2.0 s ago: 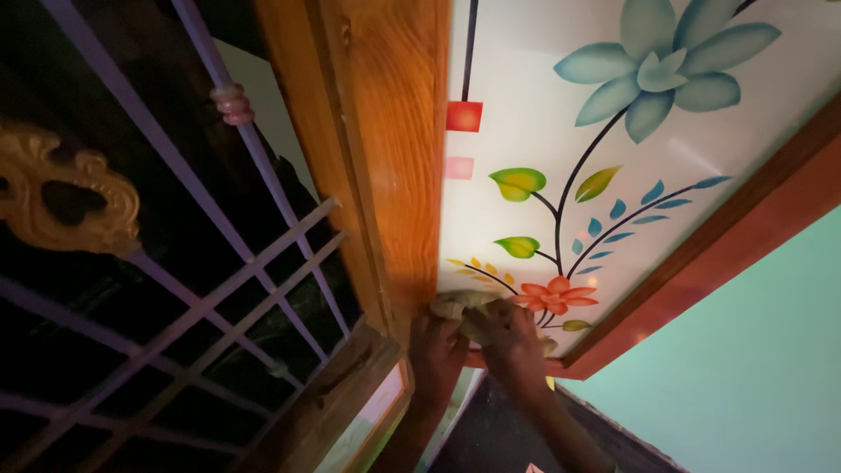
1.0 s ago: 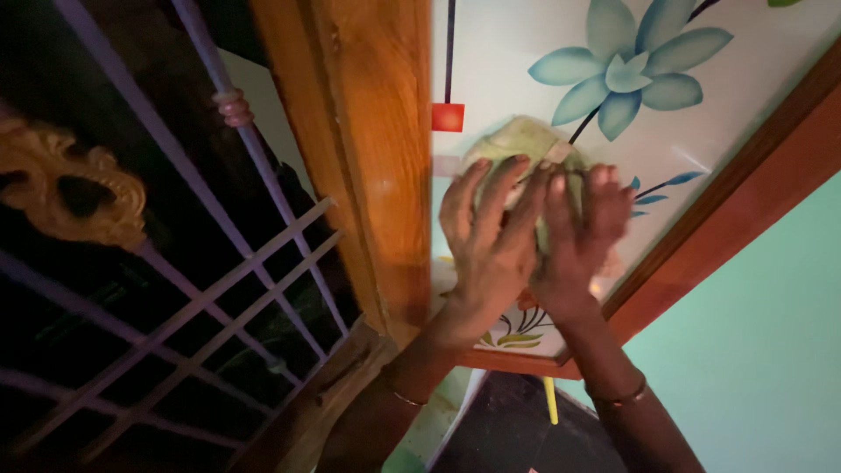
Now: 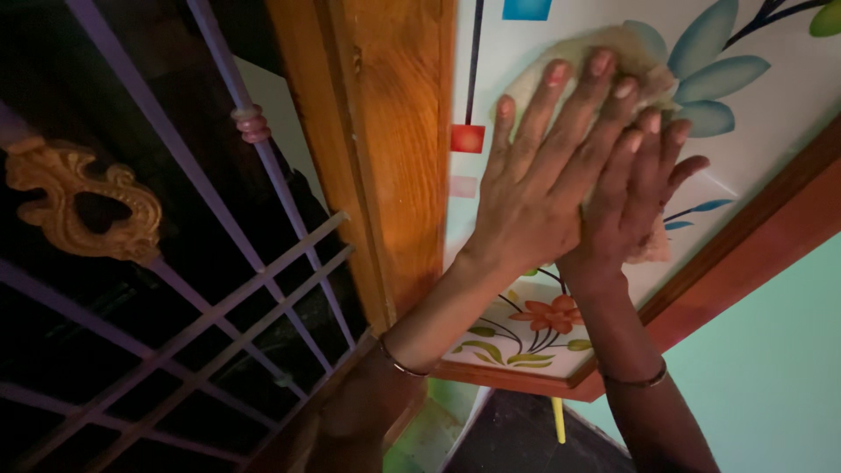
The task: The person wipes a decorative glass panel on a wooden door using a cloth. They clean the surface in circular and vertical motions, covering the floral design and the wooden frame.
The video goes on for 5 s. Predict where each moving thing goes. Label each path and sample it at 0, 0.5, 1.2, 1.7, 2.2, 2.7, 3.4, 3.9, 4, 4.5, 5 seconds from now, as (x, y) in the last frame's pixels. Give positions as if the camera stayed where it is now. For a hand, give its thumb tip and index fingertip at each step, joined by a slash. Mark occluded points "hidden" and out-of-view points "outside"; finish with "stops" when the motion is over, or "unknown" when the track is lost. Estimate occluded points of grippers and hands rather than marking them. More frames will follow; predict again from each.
pale green cleaning cloth: (598, 125) (582, 154) (615, 122) (573, 150) (543, 142) (583, 102) (536, 163) (539, 186) (545, 179) (623, 161) (576, 107)
left hand: (587, 155)/(624, 101) (556, 169)/(595, 125) (557, 157)/(616, 84) (522, 183)/(565, 123) (495, 169)/(526, 103) (533, 139)/(575, 53) (502, 192)/(527, 130) (508, 217)/(521, 153) (510, 211)/(519, 147) (571, 190)/(613, 117) (528, 141)/(550, 62)
right hand: (569, 171)/(636, 132) (560, 189)/(605, 154) (576, 164)/(632, 118) (576, 189)/(578, 151) (550, 177)/(542, 135) (571, 144)/(592, 93) (542, 196)/(540, 165) (547, 212)/(537, 183) (554, 206)/(540, 177) (596, 199)/(628, 157) (558, 139)/(582, 91)

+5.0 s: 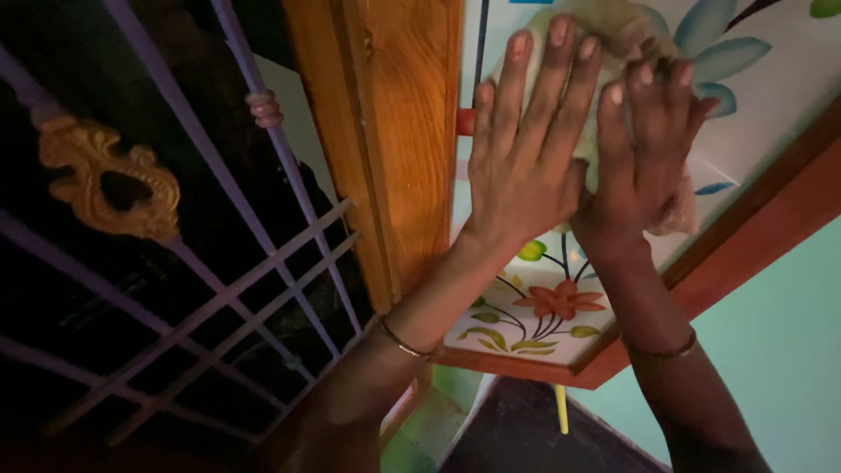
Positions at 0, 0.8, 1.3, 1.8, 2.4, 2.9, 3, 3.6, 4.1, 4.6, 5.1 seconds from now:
pale green cleaning cloth: (602, 105) (648, 142) (602, 100) (731, 66) (735, 155) (684, 216) (682, 213) outside (797, 324) (715, 311) (652, 371)
left hand: (554, 137)/(578, 62) (592, 151)/(642, 96) (555, 121)/(577, 36) (671, 67)/outside (711, 164)/(757, 111) (659, 240)/(705, 200) (655, 249)/(703, 202) (645, 251)/(680, 191) (651, 250)/(679, 202) (672, 324)/(698, 286) (631, 356)/(636, 331)
right hand: (583, 135)/(608, 90) (610, 178)/(657, 134) (580, 142)/(605, 86) (697, 87)/(780, 21) (653, 190)/(749, 165) (628, 251)/(688, 226) (636, 246)/(697, 220) outside (819, 337)/(805, 297) (719, 341)/(717, 317) (664, 383)/(660, 370)

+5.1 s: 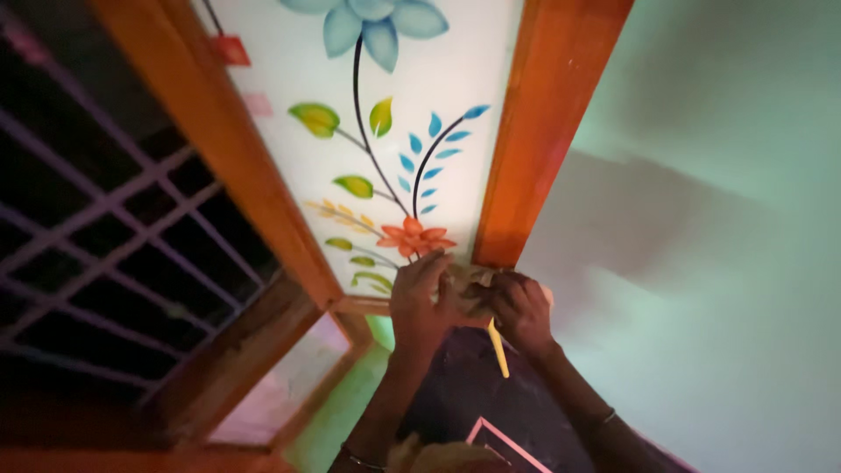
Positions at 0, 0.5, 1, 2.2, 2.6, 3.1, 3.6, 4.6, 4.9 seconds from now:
pale green cleaning cloth: (470, 292) (479, 276) (463, 301) (406, 323) (361, 331) (365, 328) (285, 292) (319, 242) (345, 275)
left hand: (444, 278)/(446, 256) (480, 338)/(476, 314) (480, 332)/(472, 320) (418, 349)/(387, 316) (370, 343)/(336, 316) (375, 347)/(325, 316) (283, 301)/(243, 285) (343, 251)/(312, 232) (359, 276)/(330, 262)
right hand: (492, 304)/(484, 291) (490, 283)/(483, 272) (468, 322)/(469, 296) (417, 344)/(402, 312) (361, 335)/(347, 308) (352, 327)/(352, 301) (379, 315)/(371, 285) (411, 318)/(402, 302) (435, 311)/(426, 297)

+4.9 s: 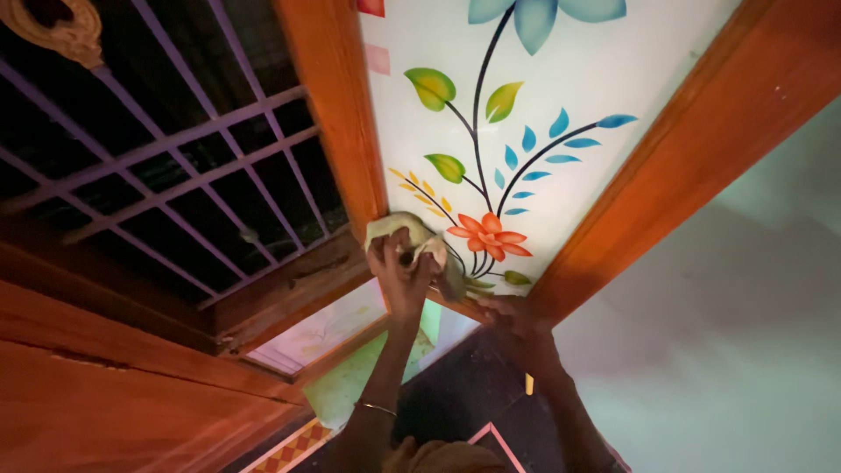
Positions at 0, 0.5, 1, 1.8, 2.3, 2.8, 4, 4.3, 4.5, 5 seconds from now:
pale green cleaning cloth: (414, 250) (444, 290) (504, 316) (495, 297) (515, 278) (479, 276) (441, 161) (456, 138) (469, 152) (511, 110)
left hand: (426, 256)/(403, 232) (434, 286)/(410, 266) (505, 314)/(497, 292) (468, 286)/(453, 254) (458, 275)/(455, 236) (449, 258)/(450, 235) (364, 194)/(363, 151) (383, 176)/(373, 121) (421, 177)/(383, 102) (451, 171)/(424, 113)
right hand: (490, 318)/(486, 301) (501, 322)/(496, 307) (528, 329)/(524, 311) (503, 313)/(531, 277) (546, 275)/(582, 266) (479, 290)/(526, 262) (417, 164)/(414, 146) (429, 151)/(427, 124) (443, 168)/(441, 145) (472, 139)/(470, 104)

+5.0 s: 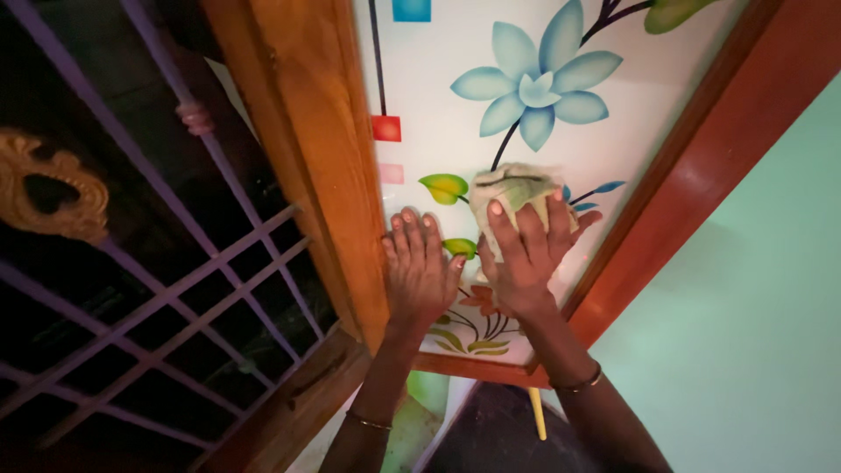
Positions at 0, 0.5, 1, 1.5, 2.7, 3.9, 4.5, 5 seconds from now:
pale green cleaning cloth: (519, 204) (497, 202) (411, 293) (402, 256) (519, 270) (476, 249) (503, 205) (574, 159)
left hand: (461, 258)/(425, 218) (423, 269)/(409, 231) (337, 295)/(347, 277) (375, 294)/(383, 282) (464, 265)/(435, 225) (454, 281)/(427, 235) (451, 283)/(423, 240) (463, 286)/(430, 239)
right hand: (488, 231)/(491, 208) (468, 223)/(497, 191) (410, 316)/(392, 301) (390, 274)/(388, 253) (489, 288)/(510, 277) (448, 275)/(465, 249) (481, 222)/(495, 198) (534, 179)/(573, 142)

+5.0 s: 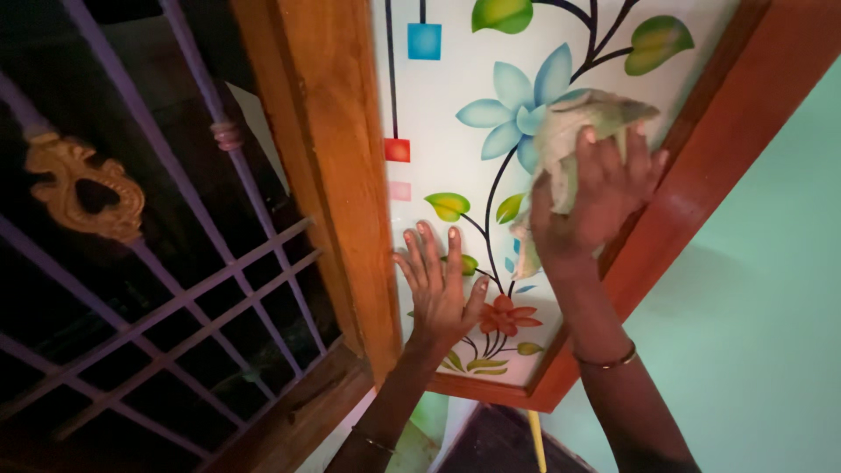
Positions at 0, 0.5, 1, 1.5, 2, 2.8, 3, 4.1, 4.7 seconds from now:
pale green cleaning cloth: (585, 151) (511, 230) (485, 134) (414, 222) (439, 183) (488, 126) (451, 130) (516, 61) (509, 183)
left hand: (482, 275)/(452, 231) (440, 213)/(420, 174) (429, 227)/(401, 194) (382, 250)/(354, 228) (392, 242)/(368, 223) (399, 234)/(384, 212) (437, 221)/(412, 193) (458, 195)/(449, 153) (460, 200)/(443, 164)
right hand: (549, 171)/(583, 134) (492, 253)/(499, 233) (463, 161)/(472, 120) (406, 241)/(391, 221) (422, 205)/(419, 179) (462, 151)/(472, 115) (424, 163)/(437, 118) (499, 66)/(538, 0) (506, 199)/(498, 164)

